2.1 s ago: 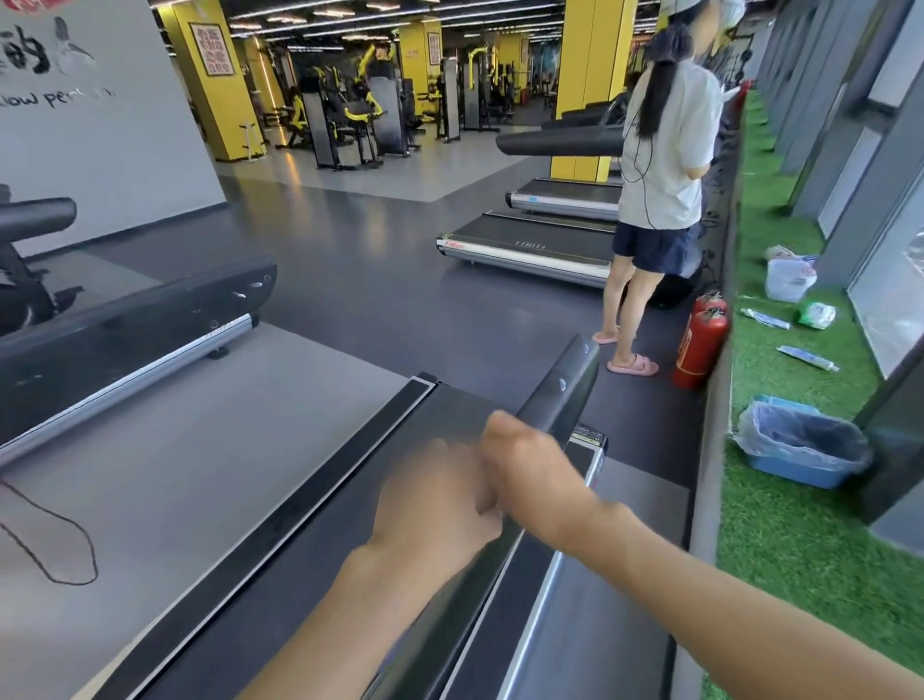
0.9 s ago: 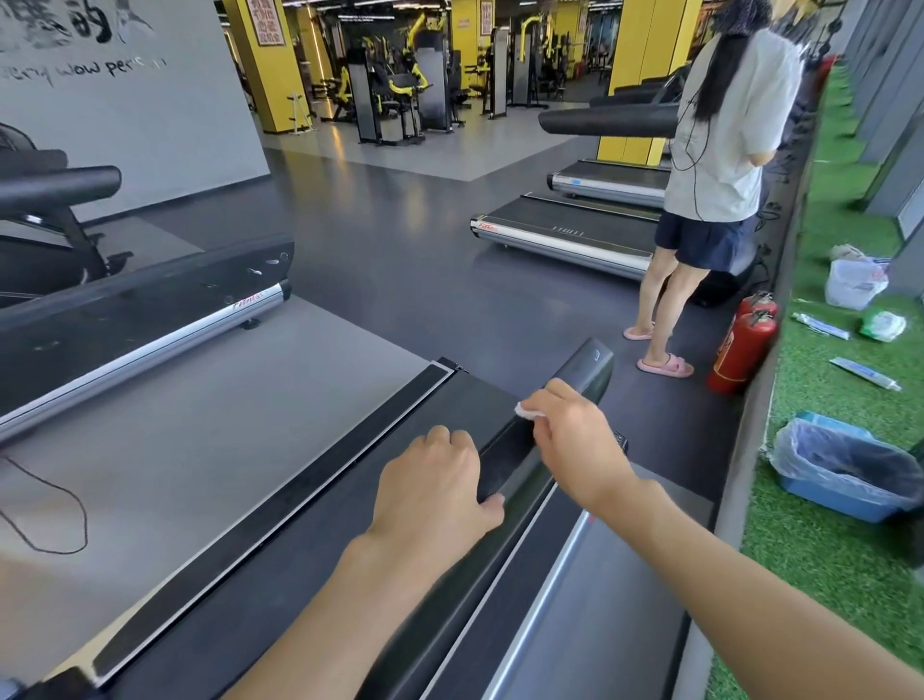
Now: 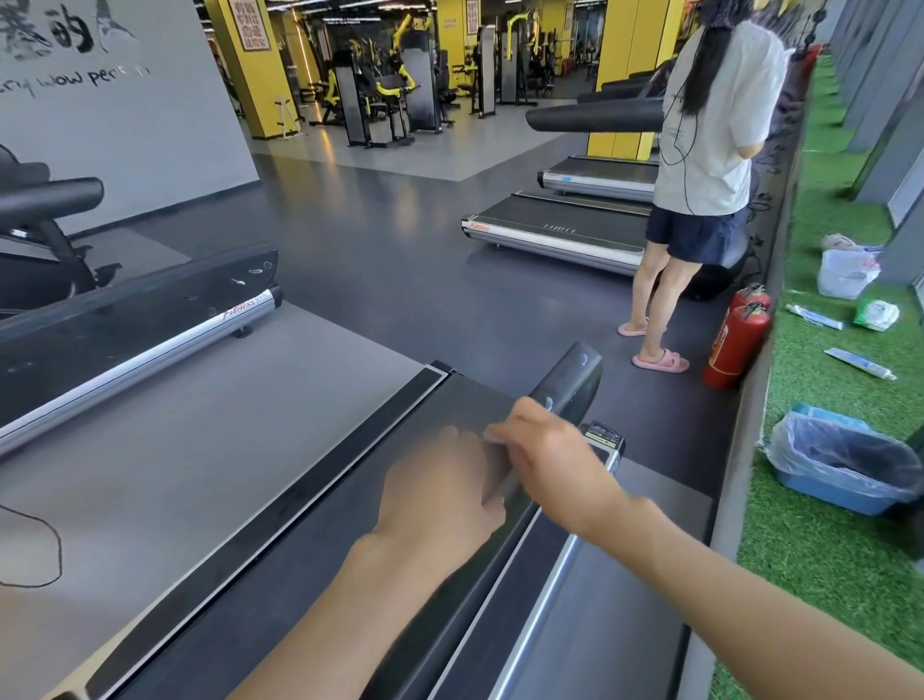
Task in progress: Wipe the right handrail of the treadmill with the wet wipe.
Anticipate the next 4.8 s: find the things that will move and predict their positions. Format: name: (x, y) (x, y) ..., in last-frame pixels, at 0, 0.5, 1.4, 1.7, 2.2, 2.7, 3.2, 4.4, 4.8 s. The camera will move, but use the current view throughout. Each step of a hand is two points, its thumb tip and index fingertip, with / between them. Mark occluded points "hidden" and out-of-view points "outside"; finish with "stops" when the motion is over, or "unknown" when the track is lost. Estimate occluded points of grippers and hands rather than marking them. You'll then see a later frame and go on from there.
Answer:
white wet wipe: (489, 437) (532, 399) (544, 386) (560, 388) (529, 389) (569, 360) (567, 361) (552, 384) (565, 364)
left hand: (502, 479)/(470, 462) (515, 455)/(485, 439) (537, 438)/(504, 420) (533, 437)/(503, 418) (539, 425)/(509, 410) (559, 399)/(535, 384) (563, 396)/(537, 382) (567, 393)/(542, 350) (565, 397)/(544, 366)
right hand: (523, 447)/(495, 442) (558, 408)/(533, 401) (569, 396)/(547, 391) (581, 393)/(558, 389) (571, 418)/(545, 417) (596, 372)/(571, 372) (589, 371)/(566, 369) (570, 375)/(549, 378) (591, 377)/(568, 355)

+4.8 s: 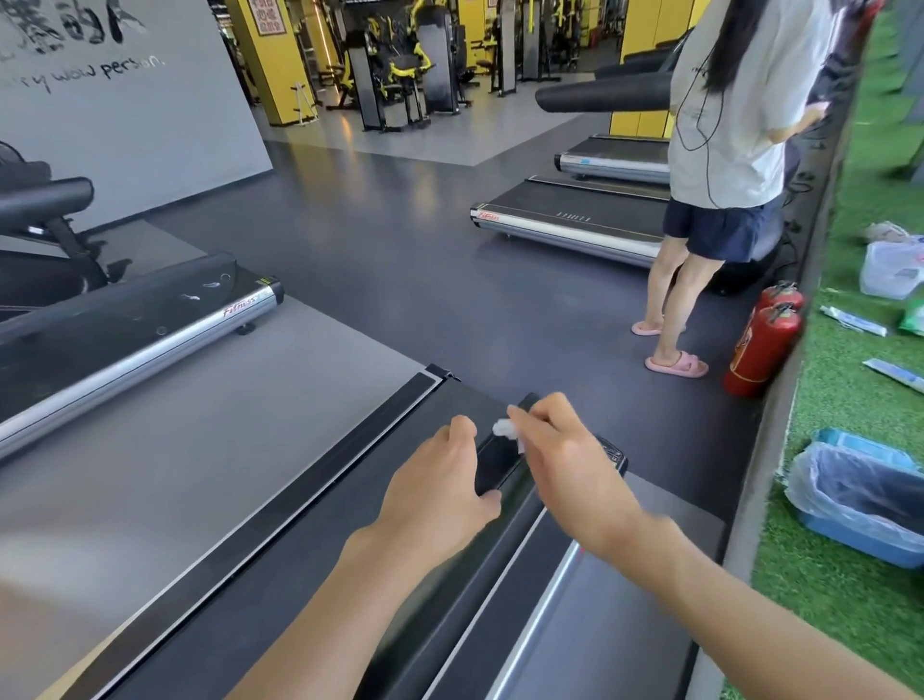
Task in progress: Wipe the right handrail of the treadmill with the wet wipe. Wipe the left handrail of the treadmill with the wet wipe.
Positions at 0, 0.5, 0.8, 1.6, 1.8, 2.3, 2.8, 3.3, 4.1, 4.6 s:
white wet wipe: (507, 430) (527, 414) (566, 391) (544, 218) (513, 197) (362, 153) (99, 85) (7, 289) outside outside
left hand: (497, 480)/(474, 437) (496, 481)/(474, 443) (505, 455)/(486, 431) (535, 212)/(540, 223) (502, 195)/(506, 198) (349, 166)/(354, 159) (113, 110)/(106, 108) (119, 343)/(125, 338) outside outside
right hand: (537, 447)/(510, 418) (567, 434)/(533, 415) (595, 396)/(568, 384) (554, 221)/(537, 204) (524, 200)/(510, 186) (371, 152)/(360, 144) (112, 76)/(70, 62) outside outside outside

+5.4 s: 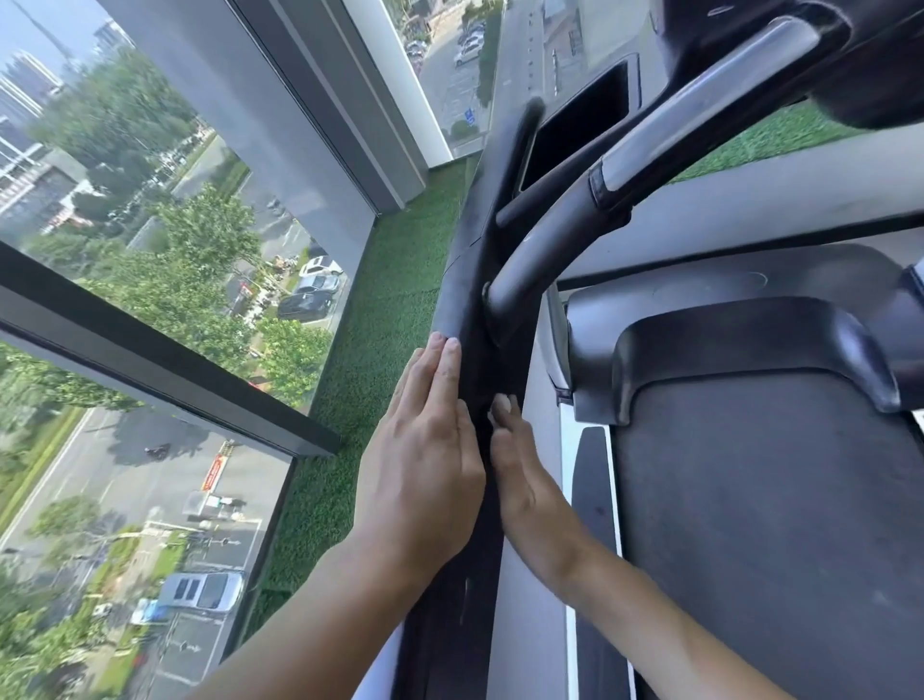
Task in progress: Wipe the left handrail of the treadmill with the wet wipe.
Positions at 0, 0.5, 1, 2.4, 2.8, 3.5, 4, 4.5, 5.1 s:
white wet wipe: (497, 411) (513, 359) (497, 392) (501, 407) (516, 409) (474, 400) (485, 472) (501, 485) (468, 480)
left hand: (456, 398)/(451, 328) (455, 399)/(453, 331) (454, 397)/(454, 331) (451, 392)/(458, 331) (453, 392)/(458, 330) (454, 399)/(456, 366) (437, 498)/(437, 416) stops
right hand: (495, 429)/(495, 386) (502, 372)/(516, 343) (481, 423)/(501, 371) (489, 427)/(509, 383) (500, 422)/(519, 390) (474, 435)/(476, 372) (482, 505)/(488, 435) (490, 512)/(504, 460) (470, 529)/(473, 445)

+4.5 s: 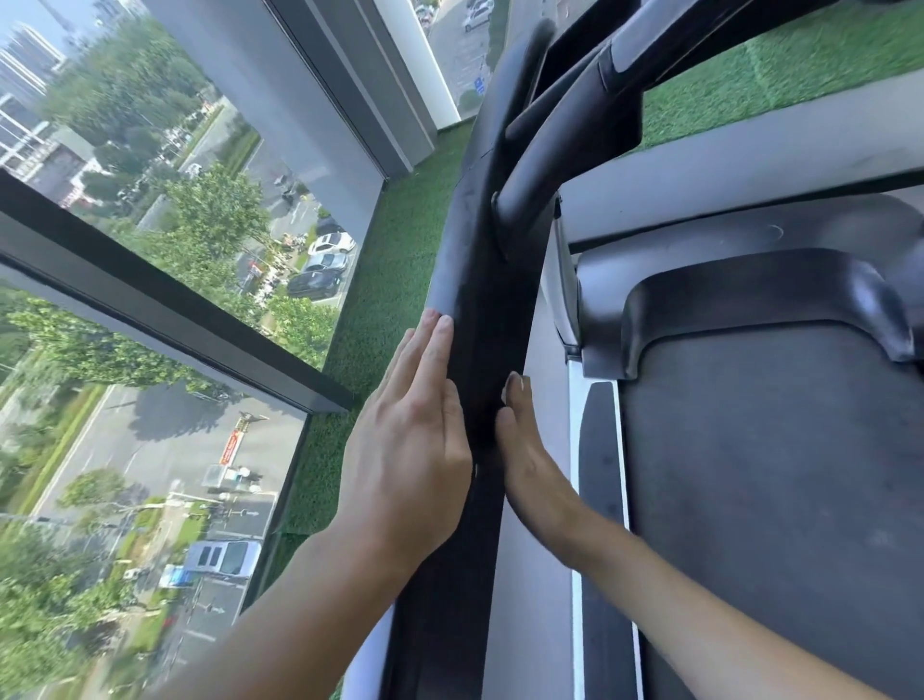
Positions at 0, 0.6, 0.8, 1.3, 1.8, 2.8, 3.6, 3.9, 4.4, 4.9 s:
white wet wipe: (508, 388) (477, 365) (479, 366) (485, 446) (491, 414) (457, 491) (495, 480) (464, 497) (453, 540) (488, 498)
left hand: (445, 381)/(448, 307) (443, 376)/(447, 306) (443, 376)/(445, 306) (440, 374)/(445, 307) (441, 372)/(445, 307) (419, 468)/(431, 386) (416, 462)/(430, 383) (412, 456)/(431, 405) (407, 566)/(415, 468) (404, 562)/(415, 466)
right hand: (498, 407)/(511, 370) (478, 397)/(481, 343) (479, 389)/(485, 336) (475, 478)/(492, 411) (488, 438)/(498, 387) (443, 540)/(467, 455) (477, 512)/(499, 452) (459, 530)/(471, 449) (444, 594)/(461, 495) (476, 528)/(496, 468)

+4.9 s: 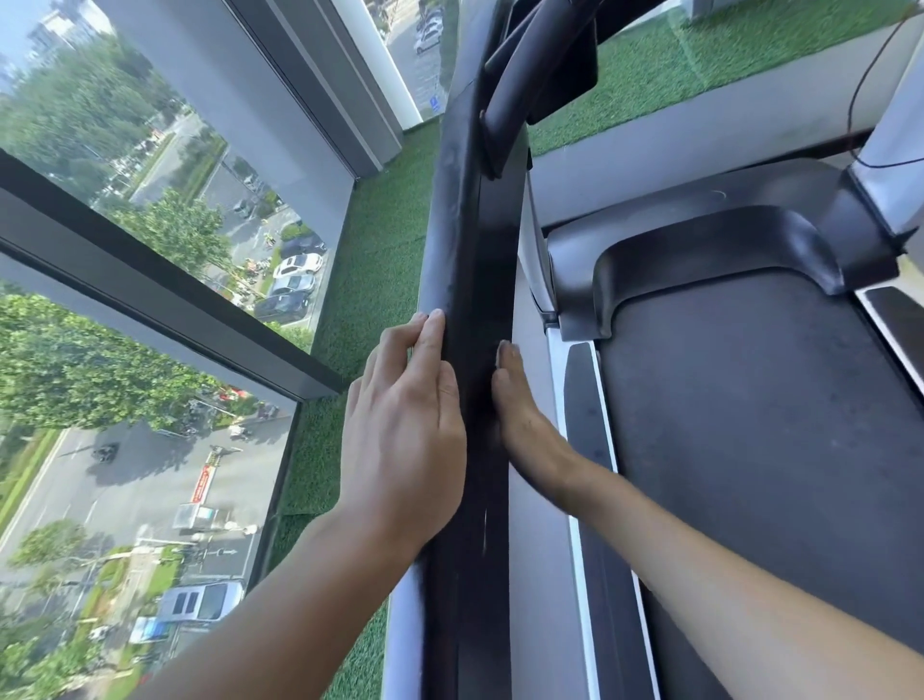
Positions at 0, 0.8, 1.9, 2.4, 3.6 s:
white wet wipe: (500, 355) (473, 432) (478, 425) hidden hidden
left hand: (443, 364)/(441, 304) (443, 357)/(441, 306) (443, 438)/(437, 370) (436, 437)/(434, 374) (428, 439)/(431, 379)
right hand: (493, 370)/(503, 339) (467, 483)/(477, 402) (484, 451)/(480, 389) (446, 502)/(442, 436) (486, 596)/(476, 493)

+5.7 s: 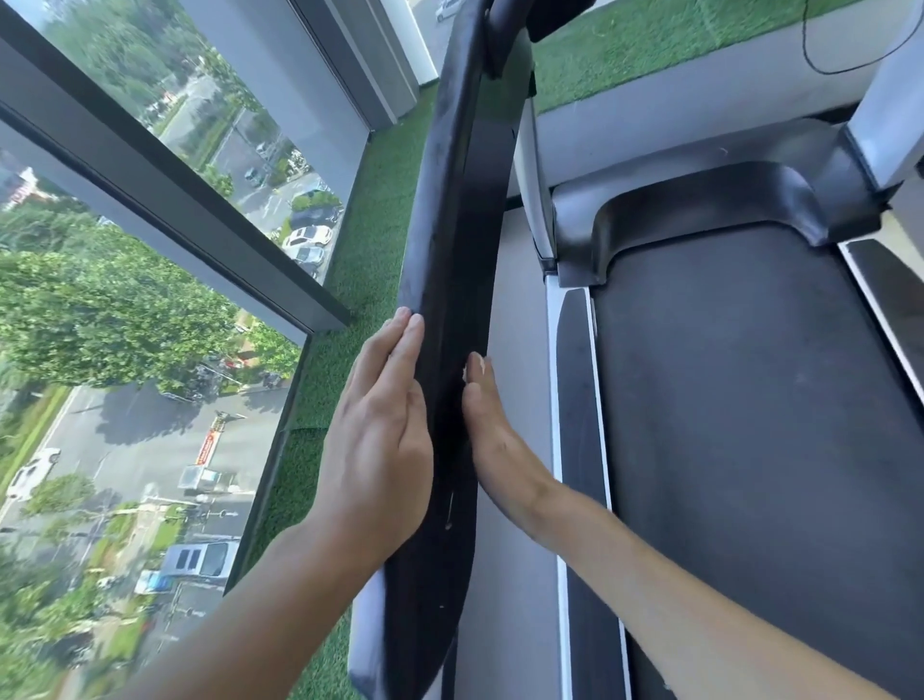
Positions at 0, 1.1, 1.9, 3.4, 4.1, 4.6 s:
white wet wipe: (466, 371) hidden (440, 431) (430, 501) hidden hidden
left hand: (404, 382)/(415, 313) (404, 377)/(412, 311) (398, 388)/(408, 332) (393, 447)/(397, 375) (389, 442)/(395, 379) (388, 440)/(393, 378)
right hand: (465, 405)/(464, 352) (435, 456)/(444, 400) (440, 454)/(440, 401) (422, 534)/(443, 452) (432, 612)/(448, 512) (418, 673)/(426, 584)

